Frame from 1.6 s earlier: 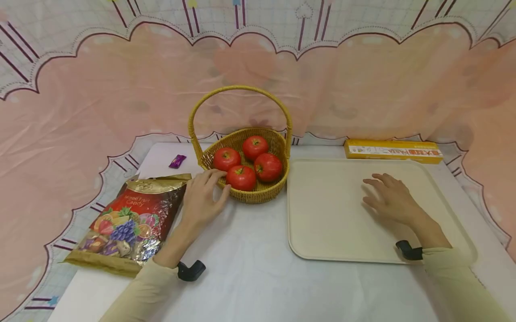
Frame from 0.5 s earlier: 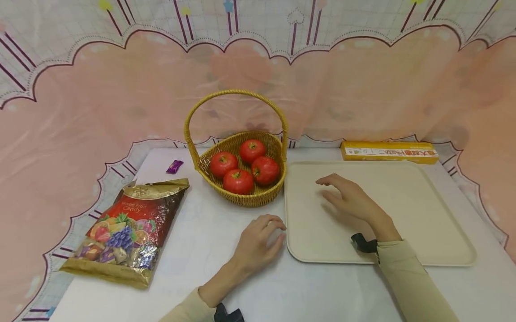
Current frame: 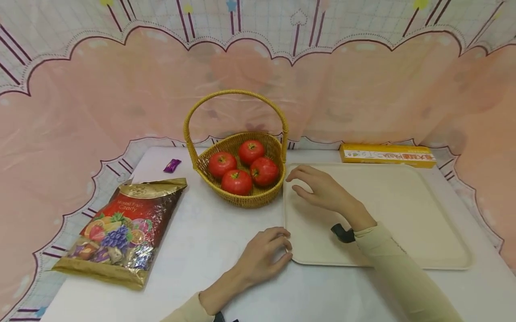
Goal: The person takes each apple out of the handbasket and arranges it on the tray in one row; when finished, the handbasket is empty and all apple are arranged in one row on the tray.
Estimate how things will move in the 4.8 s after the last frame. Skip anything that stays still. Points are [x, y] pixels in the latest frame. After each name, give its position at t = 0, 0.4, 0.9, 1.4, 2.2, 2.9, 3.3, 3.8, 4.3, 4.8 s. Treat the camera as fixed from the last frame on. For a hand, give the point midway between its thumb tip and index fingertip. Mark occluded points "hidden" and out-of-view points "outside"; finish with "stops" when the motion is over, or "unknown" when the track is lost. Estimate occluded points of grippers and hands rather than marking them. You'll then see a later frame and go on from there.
right hand: [285, 185] [263, 183] [253, 179] [248, 179] [248, 179] [247, 178] [246, 176] stops

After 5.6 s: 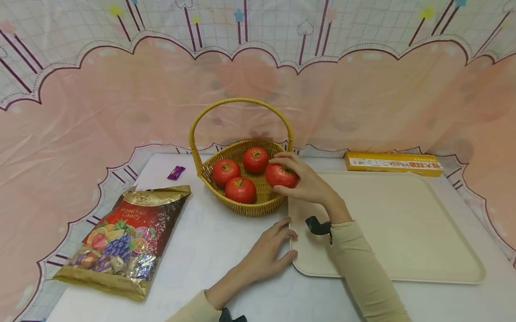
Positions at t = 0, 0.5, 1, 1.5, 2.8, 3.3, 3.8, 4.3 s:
red apple: [281, 174] [296, 174] [307, 171] [310, 171] [312, 177] stops
left hand: [290, 246] [291, 236] [290, 237] stops
right hand: [267, 177] [280, 176] [293, 169] [294, 169] [297, 174] stops

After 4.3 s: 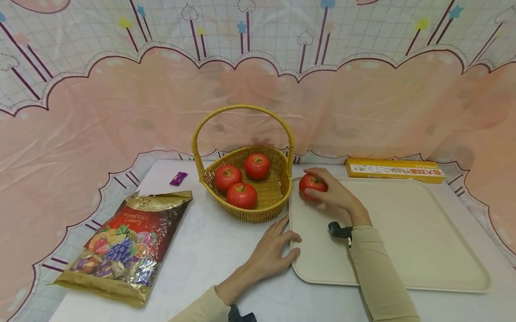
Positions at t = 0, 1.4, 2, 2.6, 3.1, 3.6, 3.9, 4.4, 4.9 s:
right hand: [300, 181] [298, 174] [287, 177] [277, 180] [261, 187] [252, 193] [247, 195] [240, 197] [232, 198]

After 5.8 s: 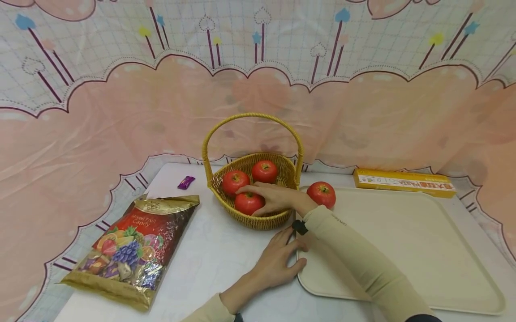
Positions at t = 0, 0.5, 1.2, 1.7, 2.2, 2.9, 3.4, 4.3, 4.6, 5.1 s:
red apple: [249, 202] [250, 202] [257, 199] [261, 198] [264, 196] [270, 194] [274, 195] [284, 194] [290, 191] [300, 188]
right hand: [239, 204] [240, 201] [245, 199] [249, 198] [253, 196] [260, 193] [264, 195] [275, 194] [281, 192] [289, 189]

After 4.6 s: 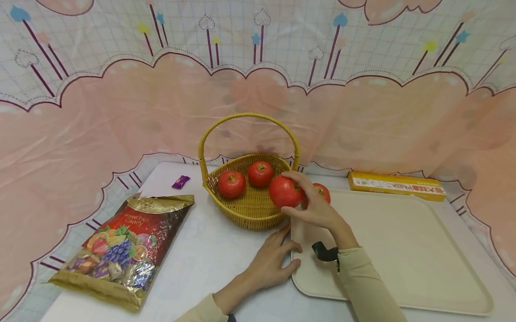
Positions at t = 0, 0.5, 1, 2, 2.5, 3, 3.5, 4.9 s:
red apple: [285, 191] [296, 189] [302, 187] [317, 185] [324, 182] [333, 184] [340, 186] [345, 197]
right hand: [277, 193] [285, 190] [292, 187] [305, 184] [311, 182] [320, 182] [326, 184] [332, 193]

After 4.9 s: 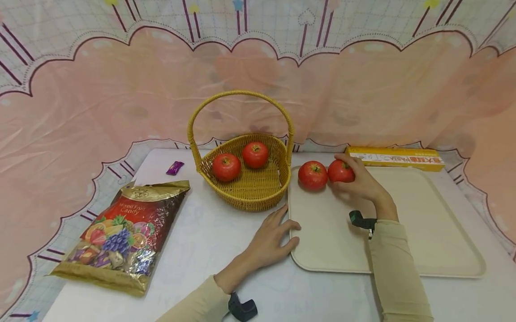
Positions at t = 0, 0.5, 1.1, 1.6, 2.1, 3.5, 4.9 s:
right hand: [329, 170] [331, 170] [331, 165] [332, 161] [328, 159] [300, 165] [266, 171]

